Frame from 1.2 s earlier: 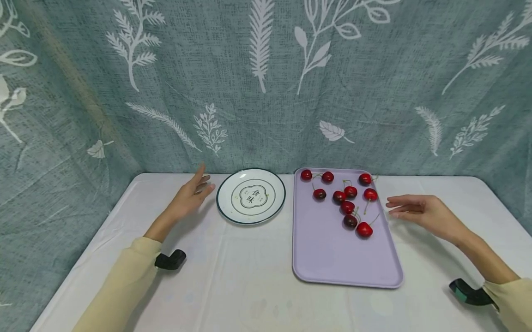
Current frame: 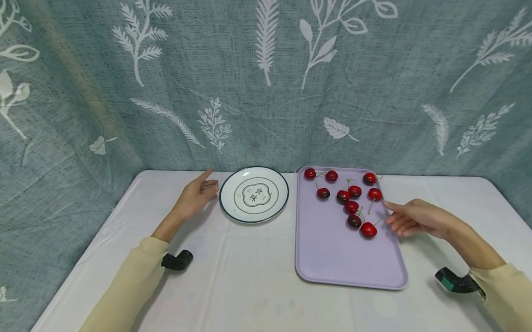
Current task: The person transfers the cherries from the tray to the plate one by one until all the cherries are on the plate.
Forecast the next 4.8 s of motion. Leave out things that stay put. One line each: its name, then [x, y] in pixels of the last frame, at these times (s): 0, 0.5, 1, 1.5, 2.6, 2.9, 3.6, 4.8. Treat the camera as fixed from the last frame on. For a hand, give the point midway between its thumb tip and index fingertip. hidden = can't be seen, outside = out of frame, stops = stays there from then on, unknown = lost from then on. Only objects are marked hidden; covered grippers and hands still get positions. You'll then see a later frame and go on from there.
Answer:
red cherry: [368, 231] [368, 231] [364, 229] [361, 224] [321, 190] [310, 186] [286, 174] [254, 173]
left hand: [206, 177] [207, 178] [210, 182] [210, 184] [213, 188] stops
right hand: [370, 213] [367, 218] [364, 221] [359, 222] [317, 195] [308, 186] [277, 183] [243, 185]

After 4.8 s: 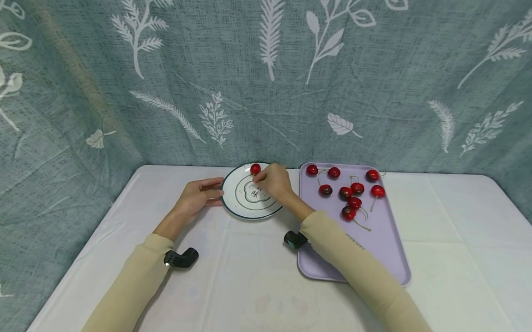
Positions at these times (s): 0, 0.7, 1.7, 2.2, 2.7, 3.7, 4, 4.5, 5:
red cherry: [255, 170] [256, 170] [267, 166] stops
red cherry: [348, 213] [348, 213] [348, 213] [348, 213] [348, 213] [352, 210] [354, 208] [350, 196] [334, 181]
right hand: [244, 181] [248, 179] [286, 154] [319, 167] [348, 199] [343, 219] [345, 218] [339, 207] [329, 190]

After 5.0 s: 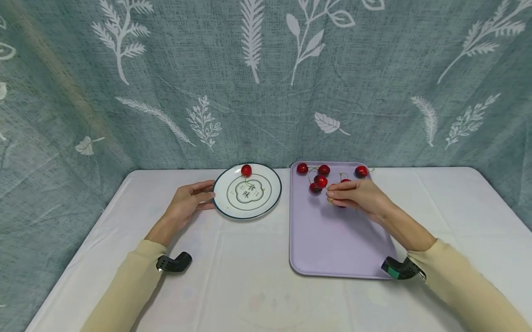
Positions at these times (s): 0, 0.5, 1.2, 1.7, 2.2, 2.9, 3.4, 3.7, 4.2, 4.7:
red cherry: [320, 182] [296, 167] [272, 154] [261, 161] [257, 166] [252, 171] [247, 172] stops
right hand: [317, 190] [292, 175] [266, 163] [253, 168] [249, 174] [247, 178] [247, 178] [247, 177] [249, 175] [285, 180]

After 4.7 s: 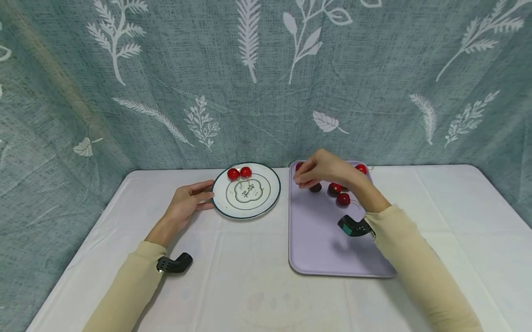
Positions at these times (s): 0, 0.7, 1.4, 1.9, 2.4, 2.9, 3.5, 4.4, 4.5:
red cherry: [343, 199] [343, 199] [343, 199] [343, 198] [343, 196] [336, 166] [299, 163] [260, 174] [258, 174]
right hand: [284, 180] [335, 189] [338, 201] [337, 204] [336, 200] [329, 173] [292, 170] [254, 180] [252, 180]

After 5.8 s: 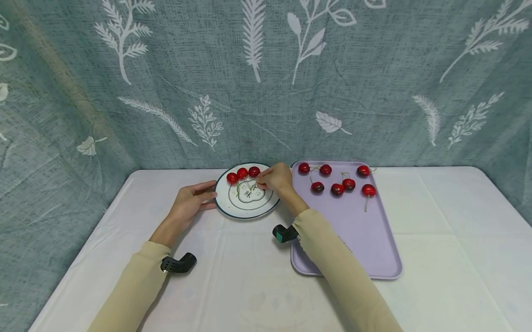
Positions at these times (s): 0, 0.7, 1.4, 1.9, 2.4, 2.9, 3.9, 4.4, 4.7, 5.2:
red cherry: [363, 171] [363, 171] [363, 171] [363, 171] [363, 171] [362, 170] [341, 144] [322, 143] [313, 145] [288, 161]
right hand: [247, 179] [250, 177] [314, 145] [358, 157] [359, 170] [358, 172] [336, 154] [317, 152] [307, 156] [283, 169]

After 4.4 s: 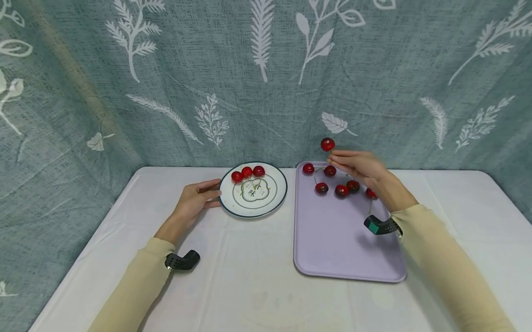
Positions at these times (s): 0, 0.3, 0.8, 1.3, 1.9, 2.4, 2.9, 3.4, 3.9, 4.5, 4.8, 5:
red cherry: [327, 145] [319, 147] [293, 162] [272, 174] [266, 173] stops
right hand: [322, 154] [312, 158] [287, 170] [268, 176] [260, 178] [255, 180] [258, 182] [275, 170] [317, 171] [358, 192] [363, 198] [360, 200]

